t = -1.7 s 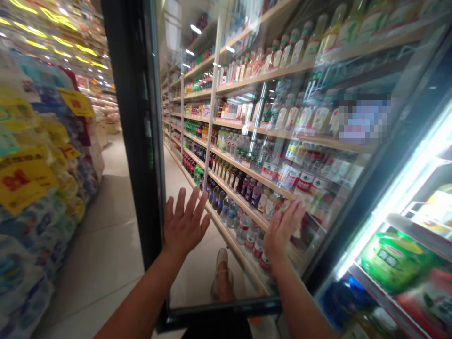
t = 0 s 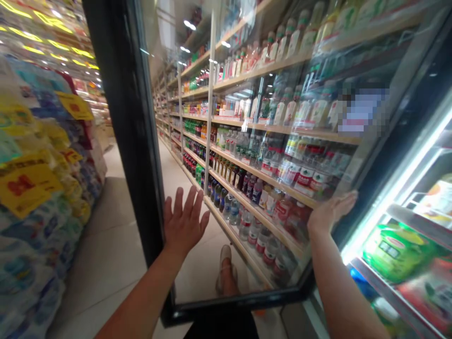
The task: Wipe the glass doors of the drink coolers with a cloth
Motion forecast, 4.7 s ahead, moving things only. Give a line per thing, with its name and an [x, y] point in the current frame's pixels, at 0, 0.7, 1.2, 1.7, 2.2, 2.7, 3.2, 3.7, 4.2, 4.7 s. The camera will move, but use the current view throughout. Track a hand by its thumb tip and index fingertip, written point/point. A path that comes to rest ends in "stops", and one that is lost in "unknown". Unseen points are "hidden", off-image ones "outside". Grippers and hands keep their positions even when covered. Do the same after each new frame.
crumpled off-white cloth: [339, 202] [230, 191] [269, 163] [340, 193] [284, 153] [211, 189] [179, 181] [187, 157] [183, 171] [189, 190]
left hand: [207, 210]/[201, 193] [207, 209]/[201, 193] [207, 210]/[202, 193] [207, 211]/[202, 194] [207, 210]/[202, 194] [201, 231]/[195, 205] [194, 200]/[189, 177] [216, 174]/[212, 149] [212, 189]/[205, 163] [213, 205]/[207, 184]
right hand: [337, 199]/[354, 194] [223, 210]/[218, 192] [254, 181]/[265, 159] [332, 194]/[349, 184] [268, 170]/[280, 147] [206, 210]/[202, 184] [255, 196]/[264, 178] [254, 197]/[261, 178] [259, 208]/[266, 191] [260, 213]/[265, 195]

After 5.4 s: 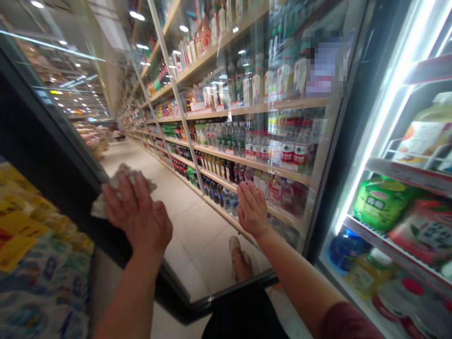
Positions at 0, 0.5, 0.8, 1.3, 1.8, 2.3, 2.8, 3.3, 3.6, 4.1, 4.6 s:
crumpled off-white cloth: [123, 190] [140, 189] [216, 212] [146, 210] [218, 196] [145, 217] [204, 180] [223, 197] [282, 200] [233, 219] [304, 203]
left hand: [162, 200]/[140, 178] [180, 198]/[163, 175] [237, 222]/[237, 203] [185, 213]/[165, 194] [243, 211]/[241, 188] [182, 220]/[161, 203] [233, 198]/[225, 169] [219, 234]/[209, 202] [219, 218]/[213, 202] stops
right hand: [241, 205]/[237, 187] [241, 205]/[239, 188] [244, 205]/[240, 189] [243, 206]/[240, 190] [243, 208]/[241, 192] [243, 208]/[240, 192] [243, 209]/[240, 194] [227, 211]/[227, 192] [282, 204]/[291, 187] [234, 222]/[225, 209] [304, 204]/[320, 195]

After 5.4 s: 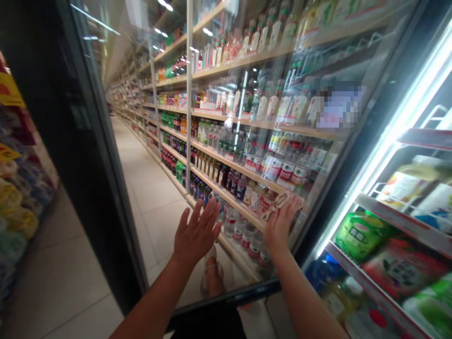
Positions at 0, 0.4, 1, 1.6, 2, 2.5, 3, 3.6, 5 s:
crumpled off-white cloth: [282, 205] [306, 196] [290, 182] [289, 157] [227, 196] [169, 229] [219, 223] [155, 185] [220, 159]
left hand: [220, 221]/[219, 204] [221, 221]/[219, 204] [221, 221]/[219, 204] [221, 222]/[220, 204] [218, 235]/[224, 221] [174, 236]/[167, 218] [214, 231]/[228, 219] [166, 195]/[147, 173] [224, 183]/[232, 159]
right hand: [274, 213]/[289, 198] [304, 198]/[319, 192] [278, 192]/[294, 174] [280, 171]/[294, 150] [222, 216]/[219, 190] [245, 209]/[250, 191] [248, 209]/[254, 194] [248, 211]/[254, 195] [249, 212]/[250, 196]

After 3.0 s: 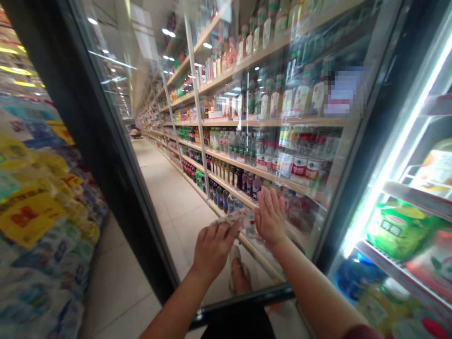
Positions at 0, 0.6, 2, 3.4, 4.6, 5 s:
crumpled off-white cloth: [232, 223] [171, 194] [221, 164] [260, 202] [312, 218] [293, 186]
left hand: [228, 231]/[239, 219] [181, 202]/[164, 184] [228, 186]/[231, 163] [252, 222]/[253, 201] [248, 256]/[260, 234] [232, 211]/[229, 195]
right hand: [258, 208]/[260, 193] [258, 210]/[260, 194] [259, 211]/[258, 195] [257, 222]/[262, 203] [310, 217]/[322, 203] [274, 198]/[284, 178]

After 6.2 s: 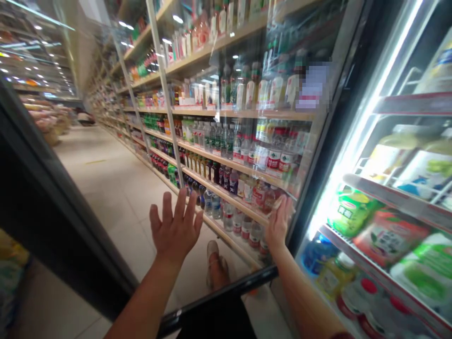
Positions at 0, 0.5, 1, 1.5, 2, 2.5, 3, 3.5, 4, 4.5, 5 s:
crumpled off-white cloth: [281, 208] [292, 199] [239, 189] [230, 170] [212, 191] [202, 222] [189, 221] [184, 225] [264, 200] [301, 192] [199, 205]
left hand: [201, 211]/[196, 195] [200, 212]/[196, 196] [200, 213]/[196, 196] [200, 214]/[196, 196] [197, 214]/[188, 205] [178, 228]/[166, 217] [159, 233]/[139, 222] [159, 233]/[139, 223] [159, 235]/[139, 224] [160, 235]/[140, 223] [163, 235]/[148, 221]
right hand: [276, 211]/[286, 196] [289, 200]/[303, 189] [233, 203]/[235, 182] [223, 191]/[218, 170] [204, 208]/[189, 193] [196, 236]/[180, 226] [178, 233]/[160, 222] [175, 240]/[159, 232] [258, 205]/[256, 190] [294, 196]/[306, 183] [196, 217]/[177, 204]

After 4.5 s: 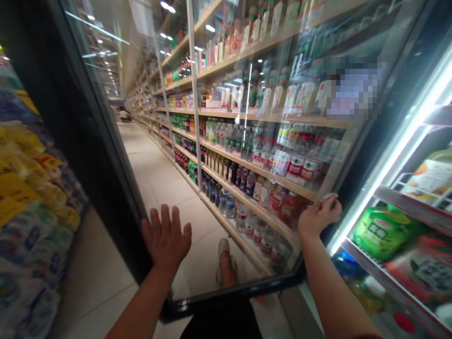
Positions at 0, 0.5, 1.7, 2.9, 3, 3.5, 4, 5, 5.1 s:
crumpled off-white cloth: [326, 202] [227, 201] [274, 207] [247, 175] [240, 171] [220, 172] [238, 201] [318, 209] [328, 195]
left hand: [188, 224]/[176, 211] [190, 224]/[181, 209] [197, 209]/[189, 191] [198, 210]/[193, 192] [198, 210]/[193, 192] [198, 210]/[191, 193] stops
right hand: [318, 205]/[333, 194] [222, 213]/[210, 198] [265, 216]/[265, 201] [244, 195]/[242, 173] [238, 193]/[234, 172] [217, 189]/[204, 167] [233, 213]/[223, 195] [310, 208]/[323, 195] [319, 197]/[334, 184]

